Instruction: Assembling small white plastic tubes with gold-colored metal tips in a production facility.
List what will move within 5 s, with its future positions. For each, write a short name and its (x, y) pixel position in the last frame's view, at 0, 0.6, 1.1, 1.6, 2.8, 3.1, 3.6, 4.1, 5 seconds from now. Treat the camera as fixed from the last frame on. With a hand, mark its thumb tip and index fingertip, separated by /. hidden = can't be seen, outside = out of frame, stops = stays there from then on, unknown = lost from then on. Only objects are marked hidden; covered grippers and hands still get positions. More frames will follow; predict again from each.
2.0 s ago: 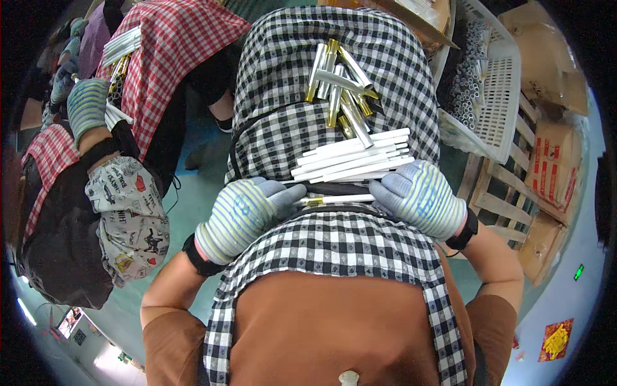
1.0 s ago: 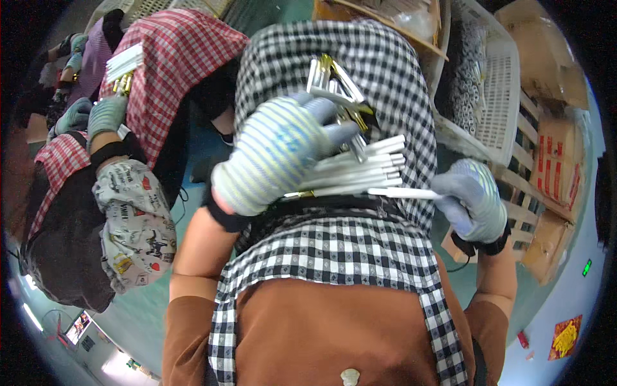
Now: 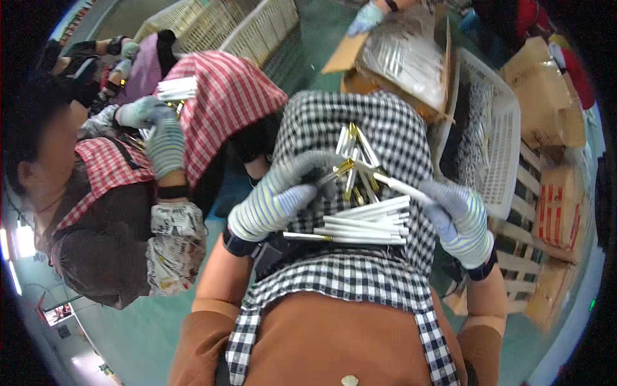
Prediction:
white plastic tube: (395, 184) (376, 212) (361, 237) (364, 236) hidden hidden hidden hidden hidden
silver cap with gold tip: (336, 172) (331, 205) (324, 239) (312, 227) hidden hidden hidden hidden hidden
white plastic tube: hidden hidden hidden hidden (386, 193) (375, 203) (355, 246) (358, 241) hidden
silver cap with gold tip: (363, 155) (363, 155) (363, 155) (363, 155) (335, 184) (337, 197) (325, 243) (310, 237) hidden
left hand: (319, 190)/(338, 164) (328, 212)/(337, 196) (315, 245)/(315, 236) (308, 198)/(315, 182) (332, 193)/(346, 174) (335, 204)/(340, 188) (317, 252)/(327, 232) (308, 162)/(326, 148) (370, 182)/(377, 171)
right hand: (431, 206)/(428, 188) (418, 225)/(402, 200) (376, 246)/(367, 233) (397, 208)/(388, 196) (420, 209)/(408, 181) (421, 220)/(402, 190) (379, 251)/(376, 237) (378, 217)/(378, 209) (413, 190)/(414, 176)

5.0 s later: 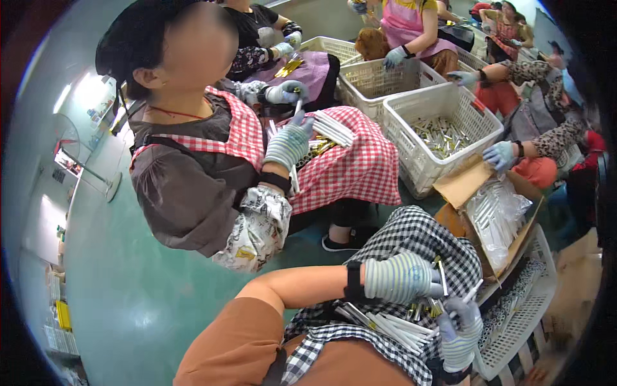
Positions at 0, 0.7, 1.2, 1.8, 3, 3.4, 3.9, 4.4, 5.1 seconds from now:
white plastic tube: (469, 294) (468, 284) (442, 301) (437, 310) (386, 336) hidden hidden hidden hidden
silver cap with gold tip: (443, 276) (443, 264) (428, 289) (419, 299) (370, 310) hidden hidden hidden hidden
silver cap with gold tip: hidden (427, 261) (422, 281) (415, 303) (369, 281) (393, 276) (384, 297) (364, 316) hidden
white plastic tube: hidden hidden hidden hidden hidden (424, 298) (410, 315) (388, 333) hidden
bunch of white plastic tubes: (400, 330) (400, 330) (400, 330) (400, 330) (400, 330) (400, 330) (400, 330) (400, 330) (381, 322)
left hand: (422, 295)/(431, 290) (443, 275)/(459, 274) (421, 297)/(436, 285) (410, 306)/(427, 296) (378, 289)/(392, 278) (389, 281)/(398, 272) (383, 301)/(386, 291) (353, 321)/(375, 305) (351, 322)/(364, 320)
right hand: (445, 315)/(453, 306) (438, 293)/(445, 291) (448, 308)/(448, 287) (448, 325)/(447, 304) (418, 326)/(420, 316) (441, 320)/(446, 302) (431, 337)/(433, 316) (403, 343)/(408, 335) (393, 334)/(396, 321)

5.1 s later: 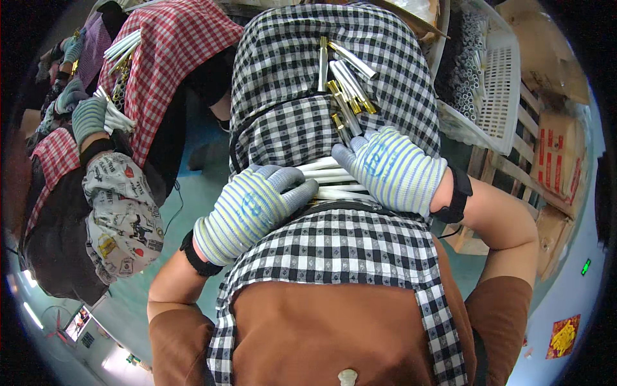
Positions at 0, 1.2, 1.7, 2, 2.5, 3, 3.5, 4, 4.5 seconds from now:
bunch of white plastic tubes: (331, 173) (405, 114) (313, 164) (319, 153) (348, 127) (396, 124) (457, 56) (404, 111) (355, 146)
white tube with gold-and-silver cap: hidden (338, 130) (279, 173) (285, 162) (311, 131) (300, 152) (326, 166) hidden hidden
left hand: (294, 203)/(309, 187) (292, 208)/(310, 193) (282, 213)/(307, 199) (283, 211)/(306, 195) (251, 157)/(241, 110) (224, 173)/(226, 150) (293, 189)/(296, 139) (362, 164)/(376, 101) (297, 165)/(312, 130)
right hand: (361, 173)/(352, 154) (397, 153)/(397, 123) (348, 176)/(330, 156) (352, 188)/(333, 163) (376, 166)/(358, 129) (414, 174)/(394, 143) (401, 111)/(395, 81) (330, 161)/(323, 83) (394, 154)/(392, 118)

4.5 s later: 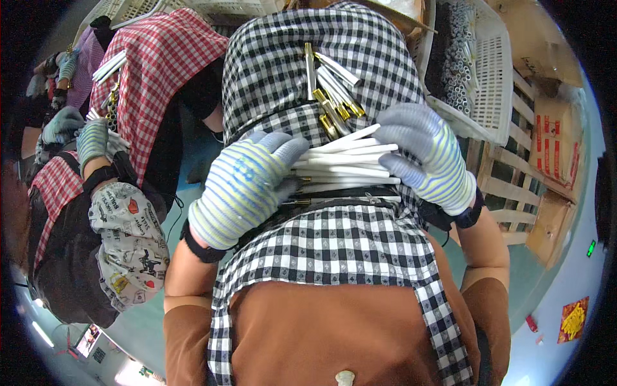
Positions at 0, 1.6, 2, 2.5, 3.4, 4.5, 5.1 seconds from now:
white plastic tube: hidden (374, 125) (360, 184) (346, 206) (354, 201) hidden hidden
silver cap with gold tip: hidden (289, 138) (307, 192) (304, 209) (277, 209) hidden hidden
white plastic tube: hidden hidden hidden hidden (398, 138) (367, 135) (339, 206)
silver cap with gold tip: hidden hidden hidden hidden hidden (294, 129) (296, 210)
left hand: (291, 180)/(304, 144) (273, 155)/(291, 114) (300, 200)/(311, 178) (286, 223)/(301, 202) (335, 107)/(347, 93) (278, 136)/(295, 117) (294, 217)/(296, 197)
right hand: (386, 163)/(382, 128) (431, 136)/(412, 109) (415, 183)/(396, 166) (386, 199)/(386, 182) (429, 159)/(428, 137) (425, 153)/(411, 124) (369, 209)/(366, 199)

